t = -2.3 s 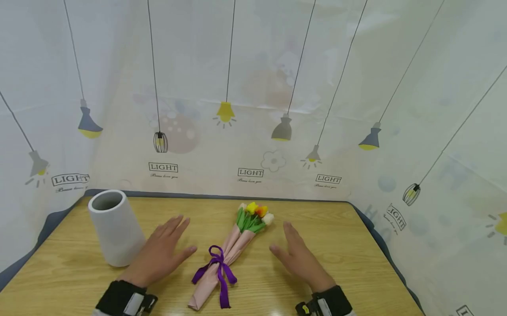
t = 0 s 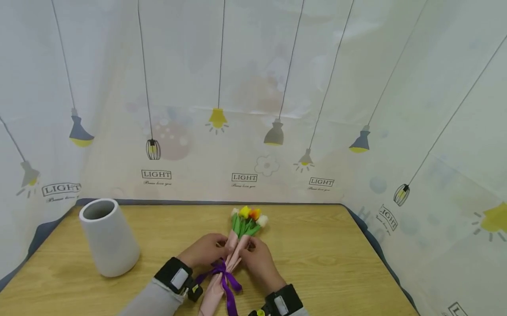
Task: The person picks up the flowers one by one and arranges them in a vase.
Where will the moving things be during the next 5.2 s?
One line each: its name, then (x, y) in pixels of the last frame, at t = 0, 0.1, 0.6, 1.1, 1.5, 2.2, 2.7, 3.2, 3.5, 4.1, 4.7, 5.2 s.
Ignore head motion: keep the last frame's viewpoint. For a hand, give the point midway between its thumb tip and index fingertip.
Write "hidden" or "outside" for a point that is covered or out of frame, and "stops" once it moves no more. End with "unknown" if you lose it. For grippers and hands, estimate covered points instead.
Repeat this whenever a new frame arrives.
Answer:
pink wrapping sheet: (224, 274) (226, 274) (233, 276) (238, 281) (241, 281) stops
purple ribbon: (223, 271) (224, 271) (231, 275) (237, 280) stops
left hand: (234, 242) (235, 243) (239, 247) (239, 249) (239, 249) (239, 249) (229, 244) (232, 273) (234, 279) stops
right hand: (242, 241) (243, 241) (244, 241) (245, 243) (247, 243) (247, 242) (256, 238) (262, 252) (253, 287) (247, 287) (249, 283) (251, 283)

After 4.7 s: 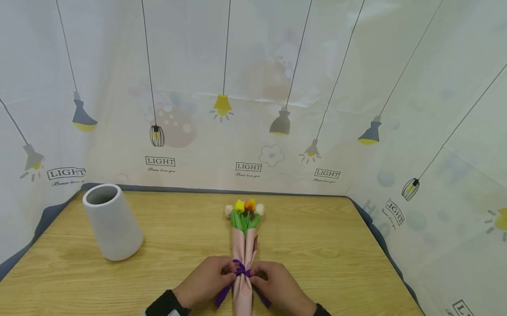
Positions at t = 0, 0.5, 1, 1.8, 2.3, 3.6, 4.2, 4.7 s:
right hand: (251, 273) (253, 274) (258, 274) (272, 276) (278, 281) (262, 277) (271, 289) (252, 283)

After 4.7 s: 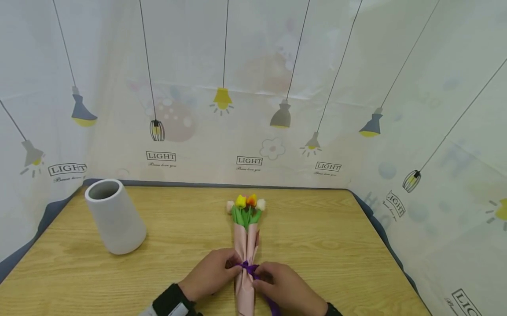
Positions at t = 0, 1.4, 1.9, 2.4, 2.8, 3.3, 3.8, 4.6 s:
left hand: (243, 262) (232, 267) (224, 270) (222, 271) (232, 269) (243, 266) (240, 267) (228, 269)

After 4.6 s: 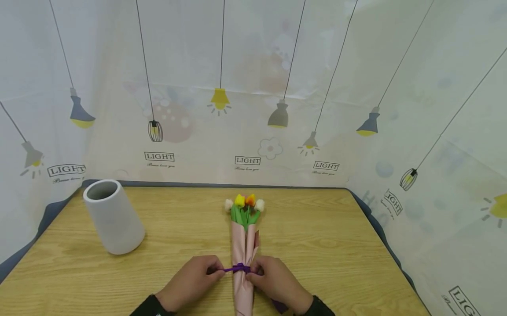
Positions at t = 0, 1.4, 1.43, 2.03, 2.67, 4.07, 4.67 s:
left hand: (227, 268) (201, 263) (201, 262) (204, 261) (228, 262) (234, 261) (232, 257)
right hand: (250, 271) (273, 259) (273, 260) (269, 255) (239, 258) stops

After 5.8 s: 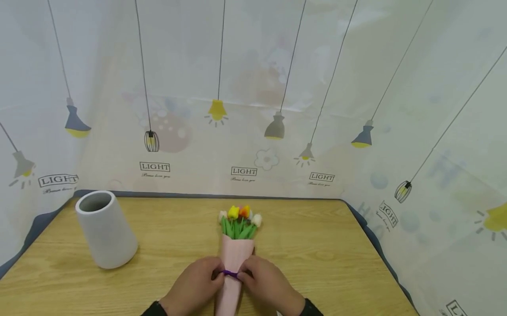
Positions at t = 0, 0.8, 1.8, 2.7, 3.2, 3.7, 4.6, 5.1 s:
purple ribbon: (230, 274) (230, 271) (232, 273) (236, 269) (236, 274) (220, 285) (221, 286) (159, 293)
left hand: (226, 270) (231, 267) (223, 267) (215, 257) (196, 268) (168, 275) (129, 290) (137, 274)
right hand: (241, 270) (234, 268) (244, 268) (251, 266) (271, 269) (292, 272) (328, 278) (316, 258)

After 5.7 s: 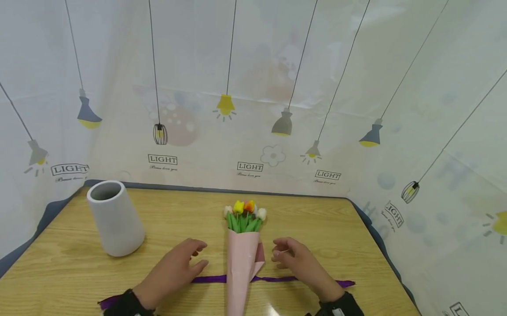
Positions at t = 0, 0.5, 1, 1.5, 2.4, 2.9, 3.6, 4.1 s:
bunch of tulips: (244, 217) (244, 216) (242, 214) (243, 215) (246, 189) (248, 205) (240, 207) (239, 206)
pink wrapping sheet: (240, 269) (239, 269) (239, 266) (239, 267) (240, 257) (235, 259) (230, 258) (227, 256)
left hand: (210, 250) (235, 255) (237, 251) (237, 250) (217, 223) (199, 228) (201, 240) (203, 238)
right hand: (273, 242) (254, 247) (244, 247) (242, 248) (249, 238) (251, 239) (245, 239) (243, 235)

